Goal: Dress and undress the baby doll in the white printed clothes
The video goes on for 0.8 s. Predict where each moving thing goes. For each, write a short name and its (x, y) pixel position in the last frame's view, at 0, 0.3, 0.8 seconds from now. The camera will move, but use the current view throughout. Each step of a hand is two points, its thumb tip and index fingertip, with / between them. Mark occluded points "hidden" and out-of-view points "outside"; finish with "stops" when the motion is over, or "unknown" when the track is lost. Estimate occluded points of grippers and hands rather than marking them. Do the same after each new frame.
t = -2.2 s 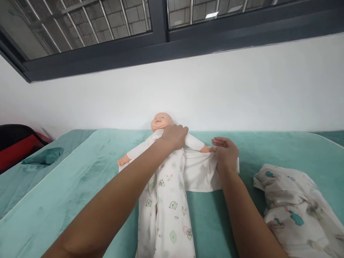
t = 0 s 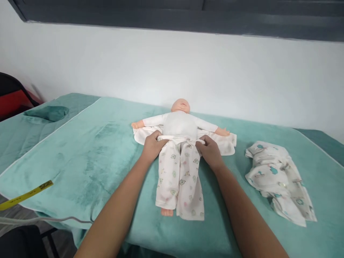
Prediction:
white pants with green prints: (180, 174) (179, 181) (180, 184)
left hand: (168, 140)/(162, 142) (170, 154)/(164, 150) (170, 160)/(165, 153)
right hand: (196, 144)/(200, 147) (192, 157)/(194, 156) (193, 160)/(196, 159)

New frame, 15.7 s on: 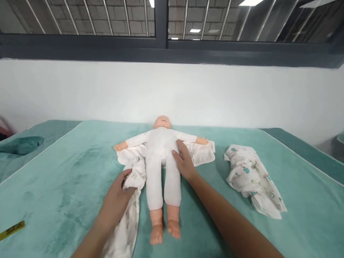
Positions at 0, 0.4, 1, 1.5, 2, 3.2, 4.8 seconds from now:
baby doll: (162, 147) (163, 147) (144, 137) (102, 140) stops
white pants with green prints: (129, 208) (128, 200) (128, 200) (128, 200) (124, 206) (183, 171) hidden
white baby shirt: (197, 153) (197, 153) (197, 153) (197, 153) (171, 156) (184, 147) hidden
left hand: (133, 184)/(132, 170) (159, 159)/(157, 155) (132, 138)/(140, 141) (88, 140)/(99, 150) (122, 178)/(148, 168) (182, 182)/(164, 146) unknown
right hand: (174, 153)/(176, 142) (168, 133)/(175, 127) (139, 117)/(144, 120) (104, 125)/(110, 118) (164, 149)/(166, 146) (176, 160)/(166, 148) (191, 175)/(188, 173)

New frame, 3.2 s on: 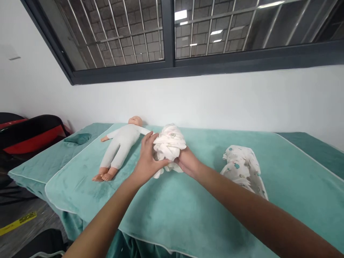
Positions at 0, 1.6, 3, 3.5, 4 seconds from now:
white pants with green prints: (167, 149) hidden outside stops
white baby shirt: (172, 138) hidden outside stops
right hand: (165, 145)/(163, 139) (187, 164)/(186, 164) unknown

